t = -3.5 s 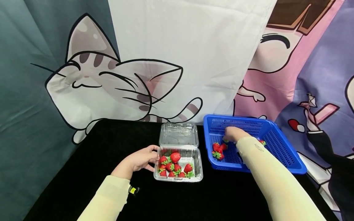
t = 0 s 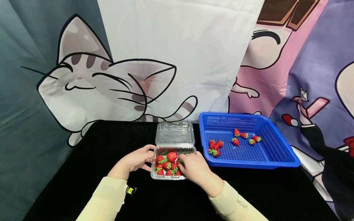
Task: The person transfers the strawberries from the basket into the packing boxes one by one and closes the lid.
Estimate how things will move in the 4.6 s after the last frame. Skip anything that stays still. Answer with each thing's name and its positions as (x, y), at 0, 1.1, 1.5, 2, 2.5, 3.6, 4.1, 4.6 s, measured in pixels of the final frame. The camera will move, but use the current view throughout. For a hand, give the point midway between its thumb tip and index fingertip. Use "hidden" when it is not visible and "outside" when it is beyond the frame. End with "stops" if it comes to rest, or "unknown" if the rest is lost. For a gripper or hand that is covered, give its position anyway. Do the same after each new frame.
right hand: (178, 163) (182, 158) (196, 154) (213, 152) (221, 155) (218, 152) stops

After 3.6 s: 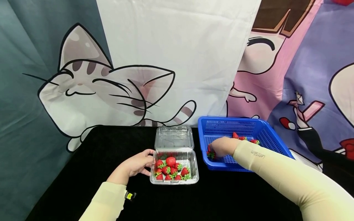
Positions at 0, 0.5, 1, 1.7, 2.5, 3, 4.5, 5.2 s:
red strawberry with leafy top: (212, 156) (211, 155) (211, 154) (210, 146) (206, 137) (186, 160) (184, 163) (185, 164)
right hand: (217, 155) (216, 156) (217, 155) (211, 148) (202, 137) (183, 162) (182, 164) (179, 165)

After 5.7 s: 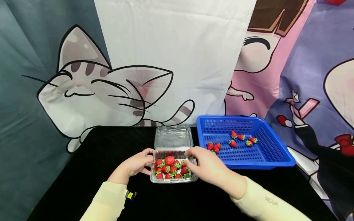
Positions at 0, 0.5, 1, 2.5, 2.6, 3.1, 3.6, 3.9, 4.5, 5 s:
red strawberry with green leaves: (209, 153) (209, 153) (209, 153) hidden hidden (210, 141) (207, 128) (195, 141) (170, 168) (166, 172)
right hand: (184, 160) (205, 145) (213, 151) (212, 156) (213, 155) (213, 146) (205, 132) (193, 144) (168, 172) (164, 175)

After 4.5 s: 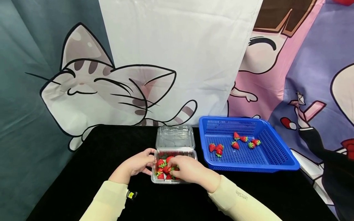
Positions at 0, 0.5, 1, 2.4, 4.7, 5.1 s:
right hand: (169, 173) (166, 175) (166, 172) (214, 154) unknown

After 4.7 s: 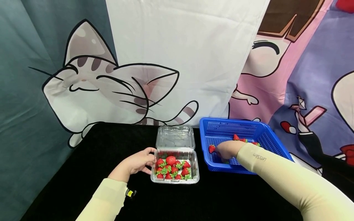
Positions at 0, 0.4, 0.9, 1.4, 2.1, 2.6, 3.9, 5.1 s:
red strawberry with green stem: hidden (219, 150) (218, 136) (193, 147) (182, 158) stops

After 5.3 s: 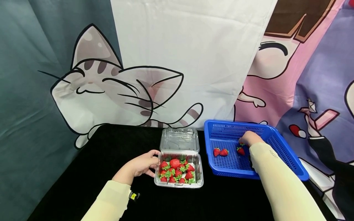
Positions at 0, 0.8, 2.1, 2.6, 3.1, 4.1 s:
plump red strawberry: (242, 143) (239, 141) (210, 144) (185, 171) (185, 171) (185, 175)
right hand: (243, 142) (240, 142) (206, 145) (183, 172) stops

